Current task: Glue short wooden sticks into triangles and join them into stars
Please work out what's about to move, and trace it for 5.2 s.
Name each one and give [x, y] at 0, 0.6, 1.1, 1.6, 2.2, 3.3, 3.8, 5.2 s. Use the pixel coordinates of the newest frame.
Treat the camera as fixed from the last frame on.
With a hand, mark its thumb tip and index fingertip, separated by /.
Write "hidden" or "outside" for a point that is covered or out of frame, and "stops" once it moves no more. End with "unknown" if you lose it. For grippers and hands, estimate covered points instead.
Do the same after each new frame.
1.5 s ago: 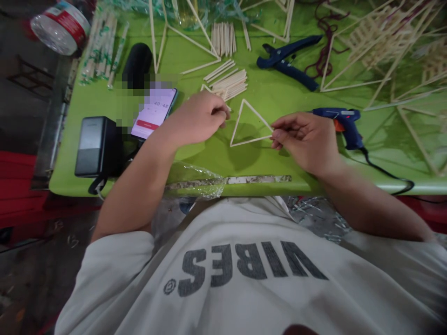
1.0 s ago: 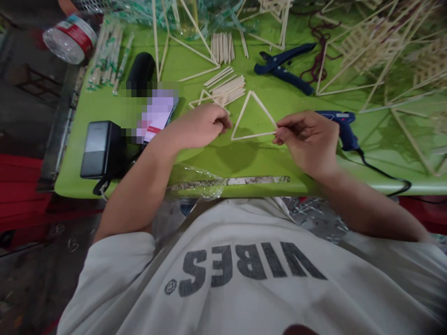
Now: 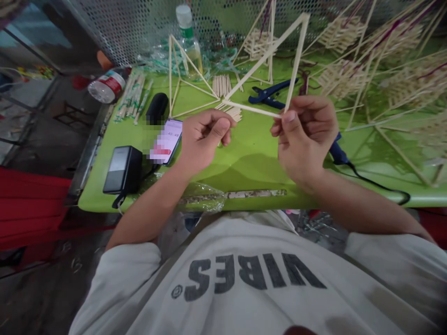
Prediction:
small wooden stick triangle: [271, 77] [270, 87] [236, 116] [246, 109] [263, 101] [258, 111] [259, 114] [241, 134]
left hand: [230, 120]/[235, 130] [247, 137]/[249, 121] [249, 128]/[247, 130] [253, 133]/[251, 133] [259, 149]/[248, 140] [260, 150]/[247, 147] [240, 135]/[246, 121] [235, 121]/[233, 119]
right hand: [289, 115]/[292, 106] [287, 119]/[286, 112] [276, 124]/[258, 124] [259, 135]/[257, 121] [258, 134]/[260, 136] [254, 143]/[255, 145] [251, 145]/[255, 146] [235, 157]/[245, 156]

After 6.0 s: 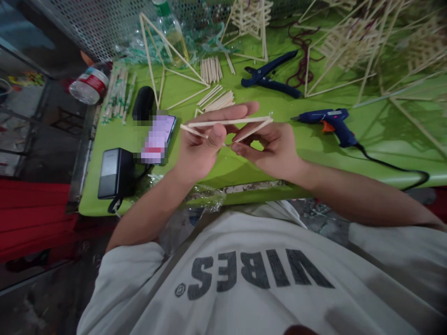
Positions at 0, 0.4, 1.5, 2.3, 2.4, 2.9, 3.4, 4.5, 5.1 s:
small wooden stick triangle: [228, 129] [227, 132] [221, 125] [227, 128] [227, 128] [227, 130] [228, 130] [228, 129] [244, 155]
left hand: [220, 125]/[232, 117] [250, 134]/[260, 128] [249, 135]/[249, 120] [254, 138]/[252, 125] [253, 139]/[252, 124] [256, 142]/[253, 125] [256, 142]/[253, 127] [255, 143]/[253, 130] [262, 169]/[255, 169]
right hand: [226, 151]/[233, 148] [226, 153]/[231, 150] [255, 130]/[256, 107] [254, 132]/[253, 121] [253, 133]/[253, 122] [253, 140]/[253, 115] [253, 132]/[258, 127] [265, 122]/[253, 132] [240, 157]/[236, 145]

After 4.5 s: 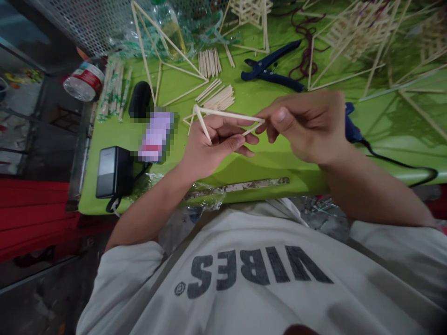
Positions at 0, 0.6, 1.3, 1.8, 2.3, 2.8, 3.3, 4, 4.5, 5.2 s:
small wooden stick triangle: [226, 126] [243, 153] [248, 154] [249, 154] [254, 139] [259, 107] [260, 110] [260, 114] [250, 136] [240, 148]
left hand: [254, 140]/[253, 126] [262, 167]/[255, 167] [262, 168]/[260, 166] [260, 167]/[256, 166] [260, 154]/[260, 144] [239, 115]/[239, 126] [237, 115]/[236, 123] [238, 118]/[237, 128] [248, 143]/[249, 134] [258, 157]/[252, 161]
right hand: [265, 118]/[253, 128] [239, 155]/[234, 143] [246, 164]/[242, 150] [247, 154]/[253, 151] [252, 131]/[265, 121] [279, 69]/[276, 81] [283, 75]/[278, 80] [283, 77]/[275, 86] [251, 118]/[257, 119] [240, 143]/[240, 140]

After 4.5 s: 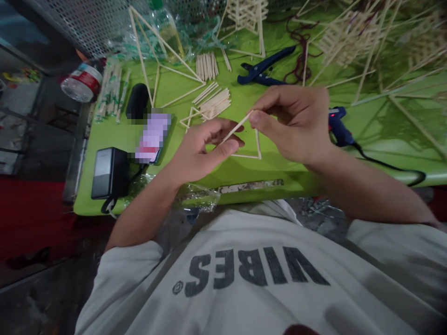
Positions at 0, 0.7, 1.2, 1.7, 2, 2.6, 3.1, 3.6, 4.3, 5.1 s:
small wooden stick triangle: [243, 140] [233, 151] [235, 151] [234, 148] [243, 153] [237, 139] [228, 120] [232, 128] [246, 138] [217, 111]
blue hot glue gun: [337, 123] [337, 123] [337, 123] [337, 123] [337, 123] [326, 117] [381, 63] [284, 58] [301, 72] [321, 62]
left hand: [241, 146]/[243, 137] [250, 160]/[247, 164] [252, 172]/[248, 161] [260, 159]/[241, 156] [255, 154]/[252, 152] [238, 128]/[246, 132] [208, 99]/[229, 112] [219, 105]/[227, 123] [238, 126]/[240, 129] [236, 123]/[227, 121]
right hand: [242, 122]/[250, 123] [233, 146]/[234, 143] [229, 152]/[235, 151] [226, 154]/[236, 146] [235, 136]/[239, 131] [323, 128]/[340, 126] [356, 88]/[359, 94] [256, 106]/[258, 99] [263, 105]/[267, 124] [287, 94]/[278, 103]

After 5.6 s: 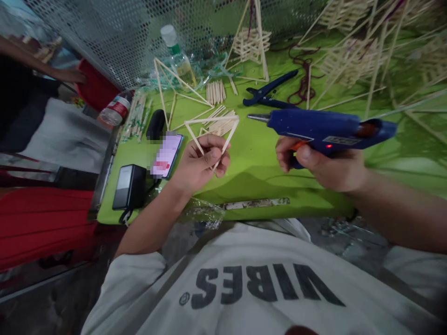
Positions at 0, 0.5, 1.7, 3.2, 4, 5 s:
small wooden stick triangle: [212, 136] [213, 138] [216, 140] [217, 140] [201, 129] [193, 127]
blue hot glue gun: [321, 132] [318, 136] [321, 133] [326, 130] [345, 104] [295, 126]
left hand: [224, 146]/[226, 148] [225, 150]/[228, 151] [229, 152]/[230, 153] [231, 155]/[232, 153] [217, 137]/[215, 138] [208, 130]/[204, 134]
right hand: [293, 149]/[281, 152] [295, 161]/[285, 161] [317, 148]/[298, 161] [315, 146]/[291, 156] [360, 113]/[320, 112] [388, 92]/[416, 71]

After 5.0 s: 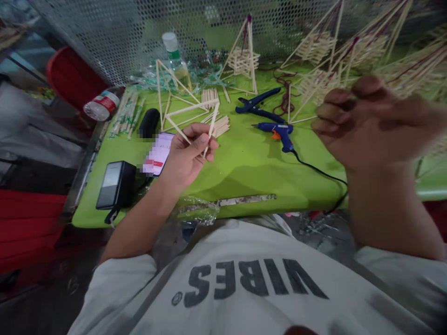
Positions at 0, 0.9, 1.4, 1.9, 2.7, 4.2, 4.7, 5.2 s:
small wooden stick triangle: [196, 125] [197, 124] [210, 131] [212, 133] [211, 133] [244, 145] [221, 120] [225, 122]
left hand: [211, 129]/[205, 133] [212, 132]/[208, 131] [228, 142]/[220, 138] [230, 144]/[223, 141] [229, 145]/[221, 140] [231, 158]/[234, 157] [223, 140]/[223, 139] [225, 144]/[226, 141]

